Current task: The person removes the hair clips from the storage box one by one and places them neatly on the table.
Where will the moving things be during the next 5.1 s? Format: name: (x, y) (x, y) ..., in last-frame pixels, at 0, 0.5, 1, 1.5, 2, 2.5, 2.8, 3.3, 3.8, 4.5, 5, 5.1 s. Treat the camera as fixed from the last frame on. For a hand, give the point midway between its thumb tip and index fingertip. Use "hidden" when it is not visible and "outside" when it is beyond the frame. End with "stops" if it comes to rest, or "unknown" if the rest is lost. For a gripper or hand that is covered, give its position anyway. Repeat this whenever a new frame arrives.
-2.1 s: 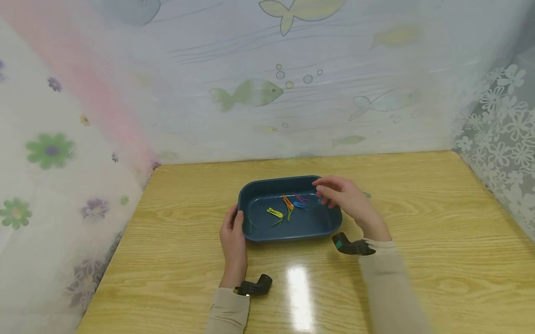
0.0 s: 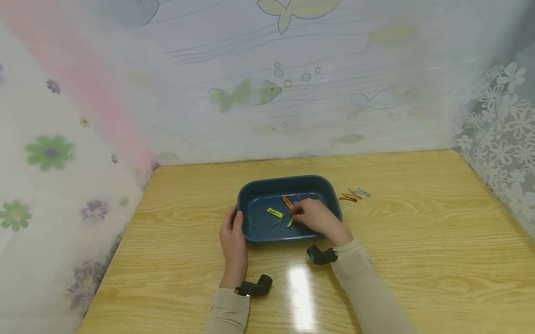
yellow hair clip: (291, 221) (294, 221) (296, 220) (294, 219) (297, 212) (296, 213) (302, 208) (306, 206) (313, 200) (321, 193) (334, 189) (335, 188)
right hand: (288, 216) (289, 215) (291, 213) (291, 213) (296, 209) (294, 208) (297, 201) (302, 201) (308, 195) (316, 187) (327, 183) (329, 182)

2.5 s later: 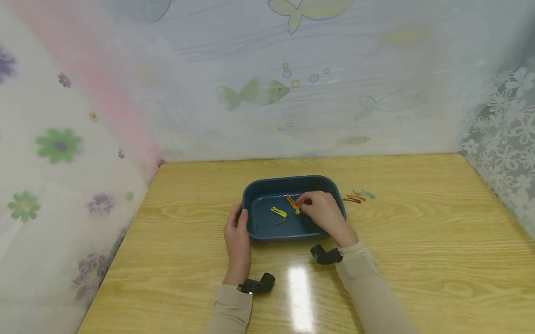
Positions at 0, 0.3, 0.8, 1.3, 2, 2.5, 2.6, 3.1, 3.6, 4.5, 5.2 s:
yellow hair clip: (298, 209) (304, 203) (308, 202) (315, 196) (323, 190) (336, 187) (338, 186) (343, 185) (354, 182) (363, 182) (374, 185)
right hand: (296, 204) (300, 198) (304, 197) (311, 191) (319, 184) (330, 180) (332, 179) (340, 180) (350, 176) (362, 181) (376, 186)

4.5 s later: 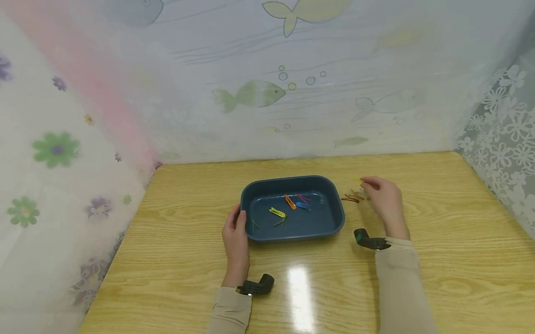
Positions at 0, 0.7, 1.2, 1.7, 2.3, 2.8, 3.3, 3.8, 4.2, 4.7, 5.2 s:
yellow hair clip: (360, 181) (371, 184) (375, 190) (375, 192) stops
right hand: (359, 180) (373, 186) (376, 190) (379, 193) (380, 194) (380, 194) (382, 189) (379, 185) (373, 182) (362, 176) (351, 170)

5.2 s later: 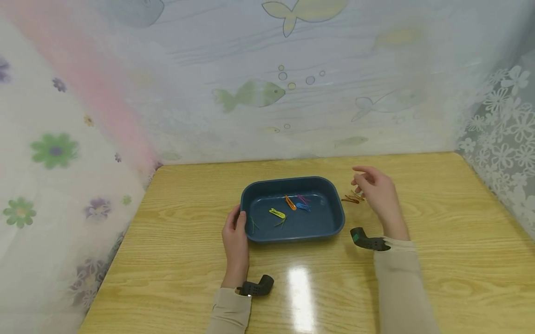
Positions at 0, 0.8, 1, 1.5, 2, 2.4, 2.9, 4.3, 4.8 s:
yellow hair clip: (279, 224) (279, 224) (279, 224) (279, 224) (279, 224) (279, 224) (283, 221) (284, 216) (288, 213)
right hand: (351, 171) (307, 180) (293, 187) (281, 198) (280, 213) (280, 218) (283, 218) (284, 216) (288, 210)

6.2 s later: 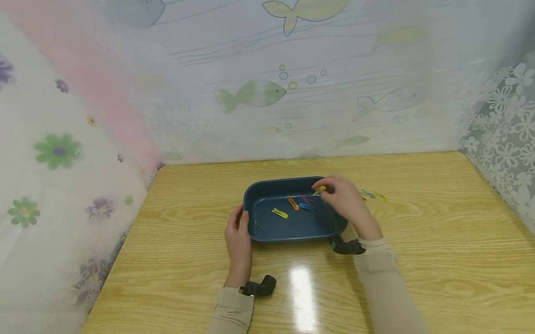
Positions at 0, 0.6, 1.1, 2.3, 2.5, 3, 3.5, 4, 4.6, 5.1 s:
yellow hair clip: (319, 190) (335, 182) (340, 179) (374, 182) (377, 184) (383, 188) (383, 190) (380, 190) stops
right hand: (314, 191) (331, 181) (341, 176) (371, 180) (376, 181) (382, 183) stops

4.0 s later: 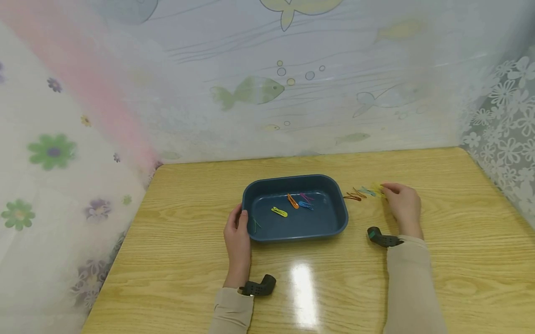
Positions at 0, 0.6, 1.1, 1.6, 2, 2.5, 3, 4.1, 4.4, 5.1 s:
right hand: (382, 185) (380, 185) (383, 182) (384, 175) (379, 173) (368, 168) (349, 166) (308, 180) (302, 186) (297, 199)

